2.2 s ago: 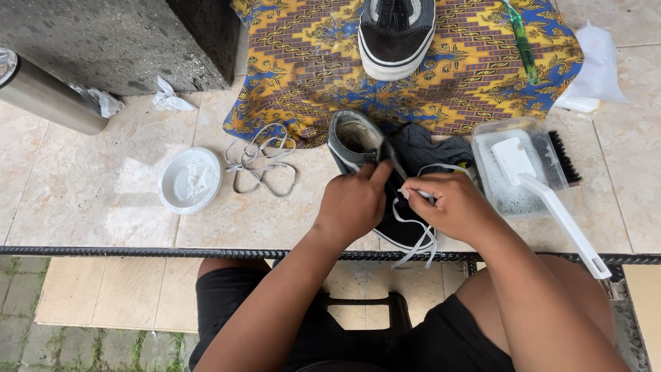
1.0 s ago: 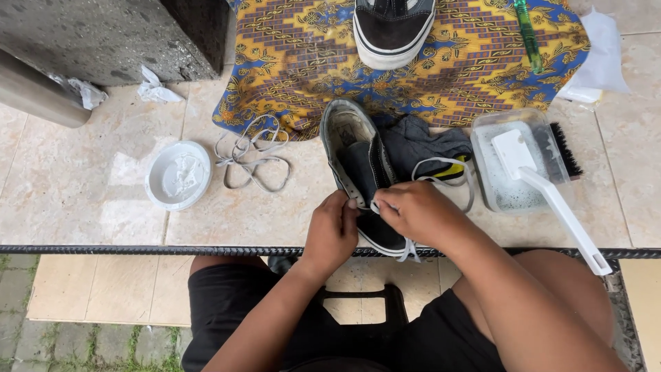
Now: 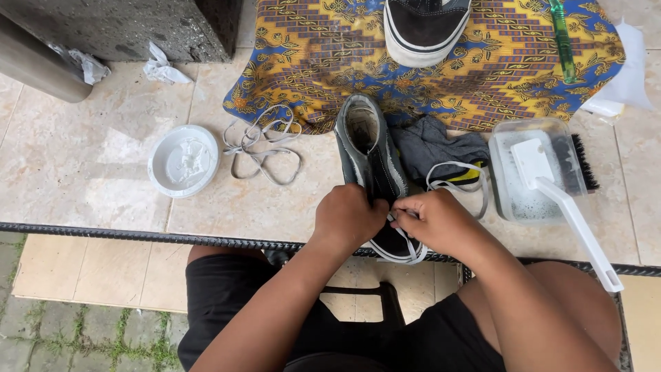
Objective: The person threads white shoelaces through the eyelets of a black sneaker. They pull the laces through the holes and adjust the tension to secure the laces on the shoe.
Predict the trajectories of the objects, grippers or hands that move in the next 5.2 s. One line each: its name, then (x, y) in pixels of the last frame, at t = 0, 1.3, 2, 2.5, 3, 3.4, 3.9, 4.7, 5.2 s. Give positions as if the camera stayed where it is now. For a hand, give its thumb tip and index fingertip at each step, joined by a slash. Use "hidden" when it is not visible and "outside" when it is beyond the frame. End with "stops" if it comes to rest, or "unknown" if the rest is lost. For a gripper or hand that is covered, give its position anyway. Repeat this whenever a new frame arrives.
white shoelace: (400, 225) (372, 223) (373, 230) (375, 226) stops
left hand: (374, 204)/(363, 216) (347, 204)/(349, 215) (349, 203)/(348, 216) (353, 220)/(350, 209) (353, 213)/(353, 205) (354, 213)/(355, 203) (353, 216)/(351, 212) (352, 215)/(354, 216) (353, 218)/(354, 216)
right hand: (398, 214)/(390, 208) (369, 204)/(360, 204) (365, 209)/(365, 214) (371, 209)/(362, 214) (375, 207)/(367, 216) (370, 206)/(362, 210) (368, 208)/(364, 214) (367, 208)/(361, 207) (371, 207)/(369, 214)

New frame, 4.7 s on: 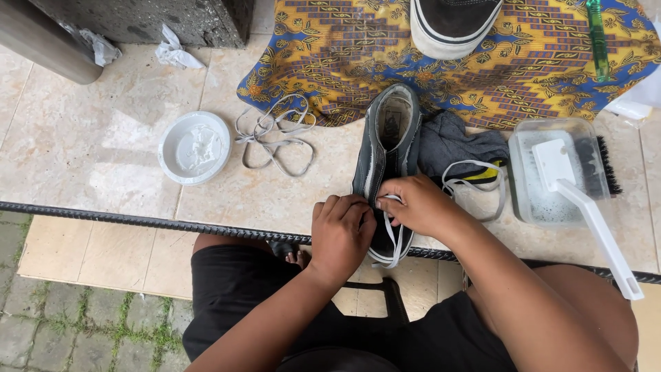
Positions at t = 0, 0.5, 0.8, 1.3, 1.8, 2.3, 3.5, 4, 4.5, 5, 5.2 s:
right hand: (381, 203)/(374, 202) (385, 202)/(382, 210) (387, 203)/(382, 210) (388, 201)/(381, 204) (388, 206)/(381, 210) (386, 205)/(381, 208) (390, 202)/(382, 202) (388, 201)/(386, 217) (388, 199)/(391, 215) (390, 201)/(375, 197) (386, 204)/(379, 203)

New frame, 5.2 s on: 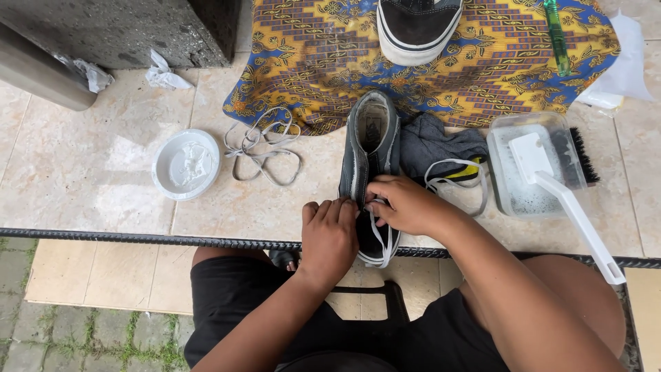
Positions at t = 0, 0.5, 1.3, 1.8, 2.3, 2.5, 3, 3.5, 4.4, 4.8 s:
white shoelace: (375, 222) (374, 223) (370, 209) (354, 207) (353, 211) (360, 210) (354, 206) (370, 199) (374, 208) (372, 208)
left hand: (355, 210)/(354, 209) (341, 215)/(348, 212) (360, 219)/(335, 200) (287, 184)/(288, 191) (279, 190)/(228, 164) (346, 213)/(346, 196) (210, 150)/(217, 155) (358, 215)/(355, 204) (338, 211)/(338, 216) (341, 209)/(344, 202)
right hand: (372, 206)/(365, 206) (371, 206)/(370, 207) (375, 193)/(369, 186) (374, 191)/(372, 180) (377, 190)/(372, 185) (396, 203)/(393, 196) (396, 206)/(401, 206) (401, 207)/(407, 207) stops

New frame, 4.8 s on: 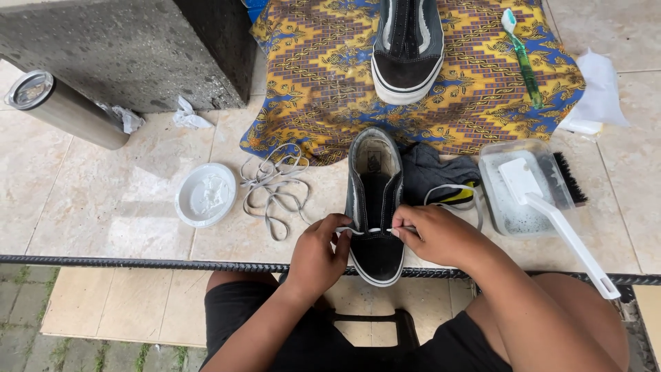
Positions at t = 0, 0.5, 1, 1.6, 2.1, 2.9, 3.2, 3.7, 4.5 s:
left hand: (346, 231)/(348, 224) (349, 232)/(348, 233) (331, 223)/(325, 223) (211, 140)/(214, 117) (167, 76)/(162, 39) (290, 122)/(287, 99) (364, 238)/(364, 225) (370, 232)/(362, 238) (336, 227)/(329, 237)
right hand: (400, 231)/(403, 231) (404, 229)/(408, 235) (424, 219)/(421, 225) (468, 168)/(468, 142) (511, 143)/(508, 107) (463, 157)/(451, 137) (434, 178)/(440, 162) (383, 212)/(399, 202) (392, 205)/(404, 209)

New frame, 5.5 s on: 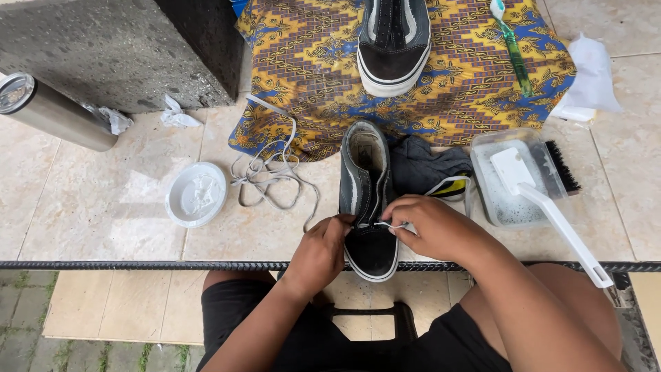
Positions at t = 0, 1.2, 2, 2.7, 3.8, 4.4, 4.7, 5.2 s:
left hand: (347, 229)/(347, 231) (320, 231)/(323, 230) (189, 165)/(190, 144) (224, 140)/(212, 109) (266, 110)/(274, 103) (266, 147)/(285, 119) (272, 157)/(288, 142) (274, 172)/(246, 123)
right hand: (394, 231)/(397, 232) (420, 188)/(424, 204) (495, 154)/(475, 129) (454, 155)/(450, 151) (460, 149)/(455, 146) (448, 154)/(442, 145) (445, 153)/(441, 145) (447, 157)/(459, 133)

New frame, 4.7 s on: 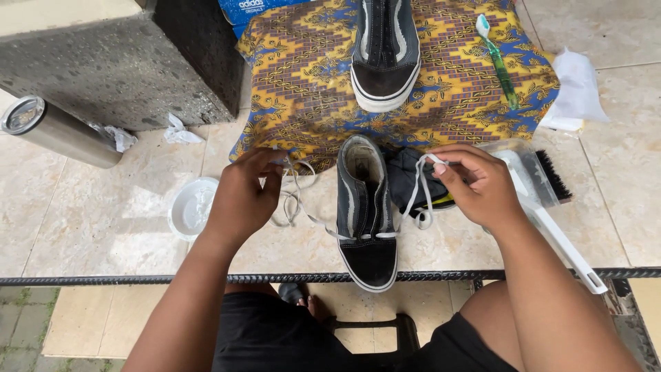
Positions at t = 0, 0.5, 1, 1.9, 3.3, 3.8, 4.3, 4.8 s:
white shoelace: (367, 236) (367, 236) (367, 237) (367, 237) (377, 235) (370, 226) (374, 223) (376, 228)
left hand: (272, 171)/(287, 156) (274, 185)/(247, 140) (352, 241)/(353, 238) (350, 241)/(350, 240) (345, 220)/(351, 217) (349, 217)/(379, 202) (364, 211)/(376, 197) (376, 208)/(379, 204)
right hand: (438, 165)/(434, 156) (441, 168)/(451, 144) (377, 237)/(372, 204) (384, 245)/(385, 217) (381, 222)/(392, 236) (376, 207)/(362, 195) (379, 210)/(375, 166) (375, 229)/(373, 196)

